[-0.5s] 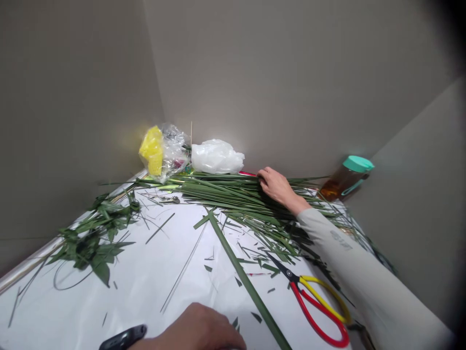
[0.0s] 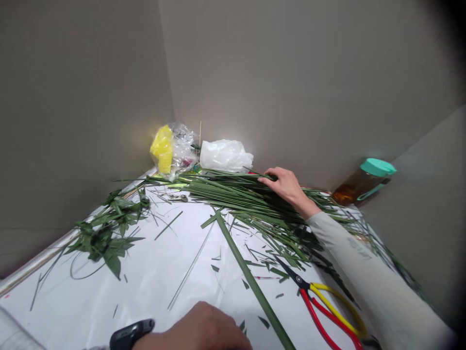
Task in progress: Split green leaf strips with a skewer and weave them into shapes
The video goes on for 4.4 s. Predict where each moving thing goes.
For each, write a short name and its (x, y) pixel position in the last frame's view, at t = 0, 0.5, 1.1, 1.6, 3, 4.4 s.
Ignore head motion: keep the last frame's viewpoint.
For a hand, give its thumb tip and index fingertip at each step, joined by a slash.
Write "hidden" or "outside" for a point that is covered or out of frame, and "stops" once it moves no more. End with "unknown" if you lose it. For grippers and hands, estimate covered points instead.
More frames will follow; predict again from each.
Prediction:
small bunch of long green leaves: hidden (248, 181) (253, 175) (252, 170) (247, 170) (247, 174)
right hand: (259, 179)/(263, 177) (267, 182)/(261, 177) (262, 177)/(257, 177) (269, 174)/(264, 174) (248, 164)/(247, 167) (245, 169)/(244, 168)

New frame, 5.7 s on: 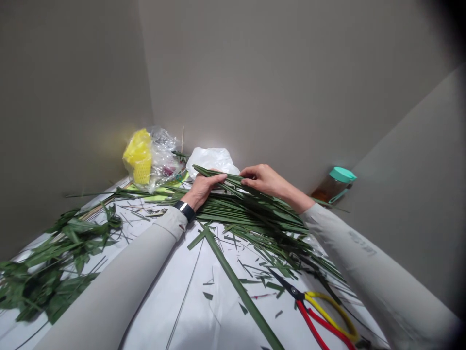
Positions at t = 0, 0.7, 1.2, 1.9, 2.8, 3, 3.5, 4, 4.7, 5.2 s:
small bunch of long green leaves: (239, 185) (246, 185) (246, 180) (238, 172) (233, 183) hidden hidden hidden hidden hidden
narrow folded green leaf: hidden hidden hidden hidden hidden hidden (235, 177) (256, 122) (323, 176) (325, 179)
left hand: (228, 176)/(222, 177) (225, 177)/(221, 175) (228, 177)/(221, 176) (214, 167)/(207, 169) (203, 152)/(191, 138) (233, 178)/(233, 178) (227, 176)/(228, 180) (235, 141)/(231, 146) (309, 189)/(289, 200) (309, 190)/(291, 203)
right hand: (242, 182)/(238, 184) (269, 180)/(267, 182) (271, 172)/(268, 173) (247, 214)/(246, 209) (268, 193)/(264, 192) (268, 194)/(264, 192) (291, 190)/(283, 188) (277, 182)/(272, 177) (308, 179)/(302, 171) (319, 185)/(320, 177)

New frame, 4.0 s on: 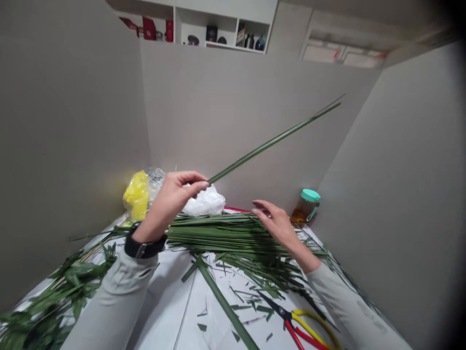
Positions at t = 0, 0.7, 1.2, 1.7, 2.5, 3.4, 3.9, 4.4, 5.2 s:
narrow folded green leaf: (226, 172) (268, 207) (270, 209) (251, 224) (260, 217) (258, 215) (255, 229) (254, 224) (254, 233)
left hand: (213, 186)/(210, 189) (261, 217)/(252, 226) (263, 217)/(255, 227) (260, 211)/(250, 213) (265, 215)/(252, 219) (264, 215)/(249, 222) (259, 216)/(251, 215) (257, 207)/(252, 208) (254, 209)/(241, 222)
right hand: (253, 208)/(250, 204) (258, 211)/(257, 204) (264, 214)/(269, 207) (247, 230)/(251, 226) (247, 230)/(255, 224) (254, 219)/(254, 229) (257, 220)/(247, 241) (250, 229)/(245, 241) (255, 231)/(248, 244)

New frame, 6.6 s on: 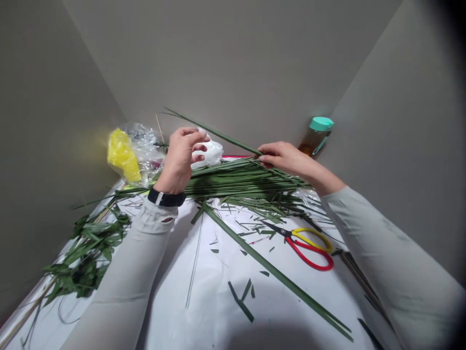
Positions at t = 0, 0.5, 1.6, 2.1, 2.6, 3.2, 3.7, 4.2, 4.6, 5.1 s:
large pile of long green leaves: (233, 182) (235, 183) (236, 173) (236, 170) (228, 172) stops
left hand: (209, 134)/(202, 133) (220, 183)/(223, 182) (218, 167)/(218, 169) (211, 161)/(212, 161) (216, 167)/(223, 166) (217, 166)/(226, 164) (218, 171)/(222, 173) (217, 173)/(223, 171) (219, 171)/(225, 169) (223, 175)/(225, 175)
right hand: (260, 159)/(258, 166) (248, 181)/(247, 185) (258, 163)/(254, 161) (272, 164)/(267, 157) (237, 167)/(231, 167) (235, 173)/(233, 173) (232, 173)/(227, 172) (225, 186)/(223, 183) (229, 183)/(227, 173) (223, 191)/(222, 179)

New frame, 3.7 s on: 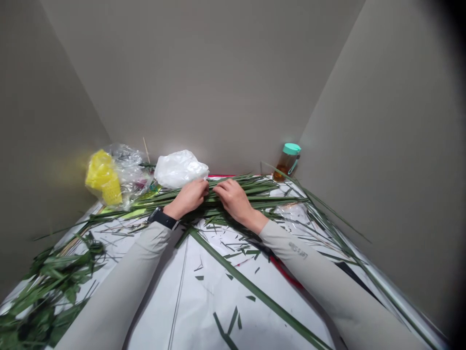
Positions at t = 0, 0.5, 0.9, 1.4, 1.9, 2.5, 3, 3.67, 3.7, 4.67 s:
left hand: (204, 191)/(207, 193) (203, 193)/(208, 191) (204, 191)/(210, 189) (209, 195)/(210, 195) (211, 196)/(211, 195) (202, 203)/(201, 202) (196, 198)/(199, 204) (187, 200)/(191, 204) (186, 200)/(191, 203) unknown
right hand: (217, 193)/(212, 192) (210, 206)/(209, 203) (215, 203)/(212, 193) (208, 211)/(208, 198) (209, 212)/(208, 199) (209, 212)/(207, 201) (207, 216)/(205, 203) stops

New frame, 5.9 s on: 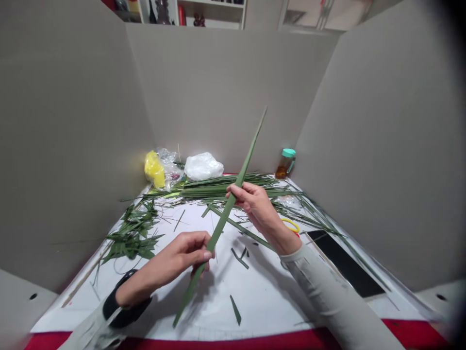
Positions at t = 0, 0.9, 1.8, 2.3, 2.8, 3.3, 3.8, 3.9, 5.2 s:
broad long green leaf: (223, 220) (226, 249) (230, 241) (226, 237) (215, 237) (217, 236) (223, 244) (227, 245) (233, 260)
thin green leaf strip: (324, 234) (324, 234) (316, 261) (288, 195) hidden hidden hidden hidden hidden
short green leaf strip: hidden hidden hidden (261, 201) (256, 196) (261, 188) hidden hidden hidden
left hand: (218, 253)/(207, 260) (229, 250)/(216, 264) (247, 227)/(238, 233) (239, 224)/(229, 233) (226, 218)/(217, 227) (228, 220)/(219, 228) (235, 224)/(227, 232) (237, 227)/(228, 236) (240, 241)/(236, 248)
right hand: (230, 186)/(229, 191) (236, 229)/(232, 224) (321, 259)/(317, 265) (295, 197)/(287, 199) (267, 221)/(266, 217) (261, 195)/(260, 190) (240, 211)/(237, 216) (237, 217)/(235, 220) (240, 226)/(243, 222)

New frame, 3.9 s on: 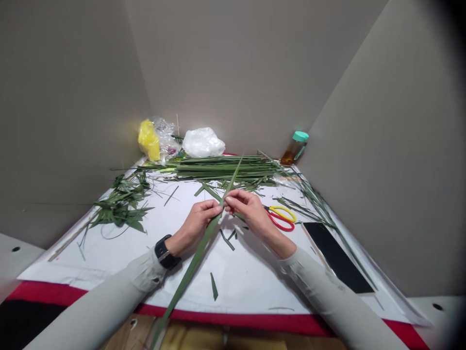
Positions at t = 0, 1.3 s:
broad long green leaf: (212, 226) (217, 240)
left hand: (225, 209)/(215, 216) (228, 222)/(222, 229)
right hand: (226, 198)/(225, 201) (229, 208)/(234, 204)

